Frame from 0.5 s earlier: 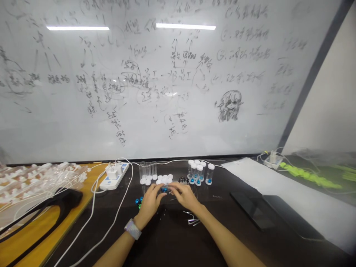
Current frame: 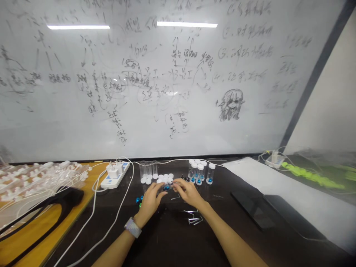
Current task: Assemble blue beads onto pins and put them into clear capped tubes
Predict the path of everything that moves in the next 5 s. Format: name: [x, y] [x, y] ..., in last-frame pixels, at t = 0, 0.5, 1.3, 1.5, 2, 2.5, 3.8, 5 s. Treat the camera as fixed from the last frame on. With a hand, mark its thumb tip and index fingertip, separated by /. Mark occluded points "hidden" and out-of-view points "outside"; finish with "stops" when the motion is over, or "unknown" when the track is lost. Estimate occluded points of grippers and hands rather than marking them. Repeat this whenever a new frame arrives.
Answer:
blue bead: [166, 187] [163, 190] [157, 193] [157, 194] [158, 194] [161, 197] hidden hidden
small silver hex key: [175, 197] [175, 197] [175, 197] [174, 199] [177, 178] [173, 185] hidden hidden
right hand: [176, 185]/[171, 182] [174, 189]/[168, 187] [179, 179]/[175, 180] [177, 196]/[178, 196] [182, 178]/[179, 180] [177, 183]/[175, 180] [172, 187]/[172, 183] [167, 183]/[160, 179]

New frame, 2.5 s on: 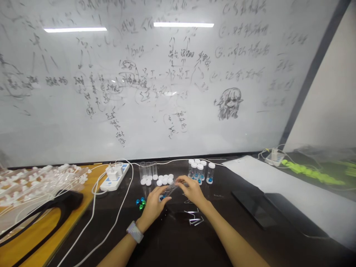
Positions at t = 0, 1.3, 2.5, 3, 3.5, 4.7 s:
blue bead: [161, 198] hidden hidden hidden [199, 189] [198, 181]
clear plastic tube: [169, 191] [166, 194] [166, 195] [166, 195] [201, 181] [199, 175]
white tube cap: [170, 181] [172, 184] [164, 183] [164, 182] [203, 172] [199, 167]
left hand: [170, 197]/[170, 186] [169, 196]/[167, 189] [169, 196]/[169, 186] [168, 196]/[169, 187] [172, 197]/[169, 188] [164, 191]/[164, 189]
right hand: [177, 183]/[175, 180] [173, 187]/[172, 184] [167, 183]/[160, 180] [166, 186]/[160, 180] [201, 177]/[203, 171] [205, 183]/[213, 176]

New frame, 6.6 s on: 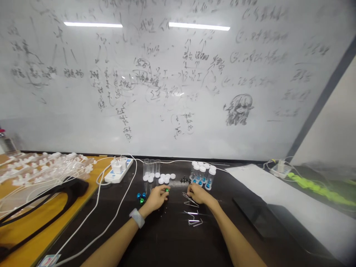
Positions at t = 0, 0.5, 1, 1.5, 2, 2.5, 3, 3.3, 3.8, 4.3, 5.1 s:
green bead: [167, 191] [169, 192] [171, 193] [171, 193] [172, 196] [167, 190] [169, 191] stops
thin metal pin: [185, 194] [184, 181] [176, 187] [174, 188] [173, 191] [168, 187] [168, 188] [171, 190] [169, 189] [169, 189] hidden
left hand: [171, 193]/[172, 190] [173, 195]/[171, 190] [175, 197]/[175, 192] [175, 197]/[175, 191] [175, 200]/[176, 194] [170, 193]/[170, 188] [171, 195]/[171, 188] [174, 198]/[175, 191] stops
right hand: [190, 194]/[189, 196] [186, 180]/[183, 180] [179, 183]/[176, 184] [178, 185]/[176, 186] [177, 186]/[175, 184] [169, 208]/[166, 209] [173, 197]/[172, 200] [172, 191]/[172, 194] stops

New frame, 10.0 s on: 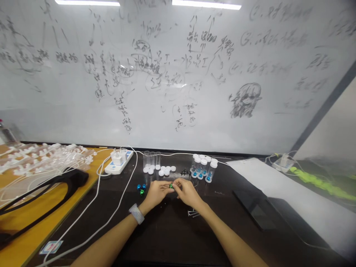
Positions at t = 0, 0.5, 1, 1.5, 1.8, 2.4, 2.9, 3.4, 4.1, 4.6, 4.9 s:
small silver hex key: hidden hidden hidden [191, 205] [189, 205] [177, 187] [175, 185] [175, 187] stops
right hand: [173, 184]/[173, 187] [174, 184]/[172, 188] [173, 182]/[171, 188] [190, 197]/[190, 197] [192, 207]/[192, 207] [178, 188]/[177, 188] [177, 185]/[175, 186] [176, 186]/[174, 187] stops

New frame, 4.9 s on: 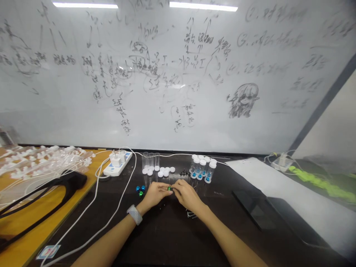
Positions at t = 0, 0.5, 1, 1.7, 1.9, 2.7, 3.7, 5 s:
green bead: [169, 188] [169, 188] [169, 188] [169, 188] [169, 188] [167, 186] [164, 182] [167, 182]
small silver hex key: [172, 188] hidden hidden hidden hidden [170, 188] [172, 203] [172, 203]
left hand: [174, 193]/[172, 188] [173, 193]/[171, 187] [174, 193]/[171, 187] [173, 193]/[171, 187] [172, 193]/[171, 187] [170, 190]/[169, 185] [167, 183]/[166, 182] [166, 183]/[165, 180]
right hand: [174, 189]/[171, 189] [174, 189]/[171, 190] [174, 187]/[173, 190] [174, 188]/[172, 190] [174, 189]/[170, 189] [171, 187]/[172, 193] [182, 173]/[181, 173] [169, 183]/[170, 180]

